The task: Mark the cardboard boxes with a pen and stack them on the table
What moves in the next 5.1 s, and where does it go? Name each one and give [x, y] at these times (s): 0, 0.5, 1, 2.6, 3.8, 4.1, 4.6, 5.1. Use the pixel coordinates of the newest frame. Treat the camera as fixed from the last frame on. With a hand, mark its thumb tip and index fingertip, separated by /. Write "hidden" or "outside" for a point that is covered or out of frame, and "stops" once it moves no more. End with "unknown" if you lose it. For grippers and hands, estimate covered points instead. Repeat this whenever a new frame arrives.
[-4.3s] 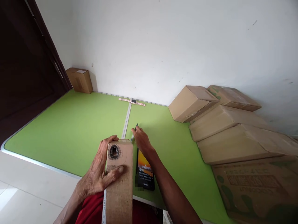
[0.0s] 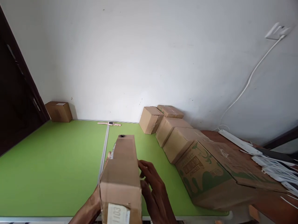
narrow cardboard box with white sticker: [121, 177] [163, 141] [160, 125] hidden [159, 125] stops
brown cardboard box with device drawing: [59, 111] [59, 111] [59, 111] [69, 115] [93, 146] [104, 160] [98, 172] [88, 193]
right hand: [142, 180]/[137, 160] [156, 159]/[167, 151] [150, 145]/[155, 140] [72, 118]/[79, 115] unknown

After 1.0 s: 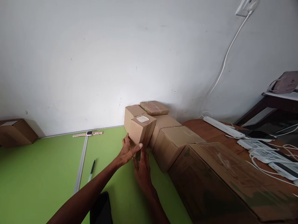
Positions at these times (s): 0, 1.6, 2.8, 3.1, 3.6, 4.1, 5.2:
brown cardboard box with device drawing: [16, 133] [28, 135] [58, 179] [72, 199] outside outside outside
left hand: [140, 140]/[129, 132] [1, 135]/[12, 137] outside [44, 210]/[51, 185] outside/[34, 204] unknown
right hand: [135, 155]/[141, 146] [30, 140]/[46, 131] unknown

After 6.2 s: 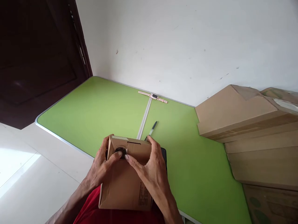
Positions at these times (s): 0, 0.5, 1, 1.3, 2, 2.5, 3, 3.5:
black and clear pen: [151, 131] [151, 131] [152, 134] [176, 128] [172, 194] [177, 190] [184, 149] [154, 125]
brown cardboard box with device drawing: [127, 174] [123, 185] [129, 180] [134, 185] [136, 190] [135, 190] [134, 185] [136, 177]
left hand: [121, 148]/[116, 137] [119, 161]/[111, 140] [120, 159]/[115, 140] [127, 171]/[118, 144] [131, 180]/[122, 145] [129, 179]/[120, 146] [126, 175]/[118, 145] [126, 167]/[118, 145]
right hand: [130, 151]/[147, 136] [129, 162]/[138, 149] [158, 132]/[149, 130] [170, 129]/[166, 129] [149, 171]/[144, 170] [158, 172]/[152, 174] [167, 139]/[158, 141] [151, 129]/[152, 126]

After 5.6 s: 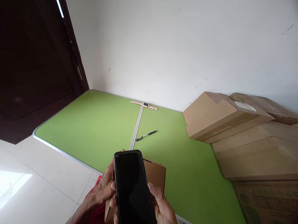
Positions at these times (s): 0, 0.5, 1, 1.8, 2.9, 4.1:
black smartphone: [133, 189] hidden hidden [152, 169] [155, 170] [155, 170]
brown cardboard box with device drawing: [147, 184] [118, 191] [118, 187] [125, 185] [219, 163] [254, 151]
left hand: [124, 180]/[124, 158] [121, 177]/[124, 153] [114, 165]/[110, 150] [114, 163]/[110, 147] [199, 141]/[195, 133] outside/[258, 180]

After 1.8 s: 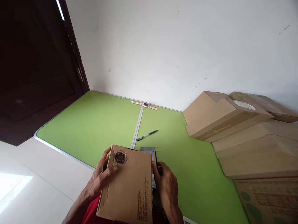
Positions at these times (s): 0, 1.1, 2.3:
brown cardboard box with device drawing: [127, 185] [218, 161] [252, 150]
left hand: [116, 163]/[111, 147] [198, 140]/[194, 132] outside/[258, 177]
right hand: [153, 163]/[154, 166] [253, 201]/[214, 166] unknown

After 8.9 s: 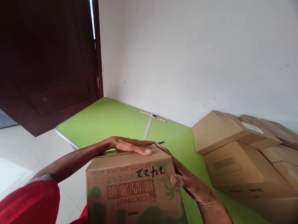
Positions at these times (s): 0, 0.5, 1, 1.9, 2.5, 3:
black and clear pen: [160, 142] [160, 142] [160, 142] [160, 142] [160, 142] [152, 145]
cardboard box with green coconut print: [134, 187] [158, 183] [121, 172] [122, 164] [126, 168] [131, 172]
left hand: [147, 155]/[153, 143] [108, 127]/[117, 119] [104, 135]/[110, 125] [118, 137]/[119, 132] [124, 143]/[124, 133] [121, 143]/[122, 135]
right hand: [171, 173]/[155, 148] [186, 197]/[177, 167] [146, 193]/[151, 170] [118, 143]/[132, 145] [125, 146]/[132, 145] [151, 142]/[153, 140]

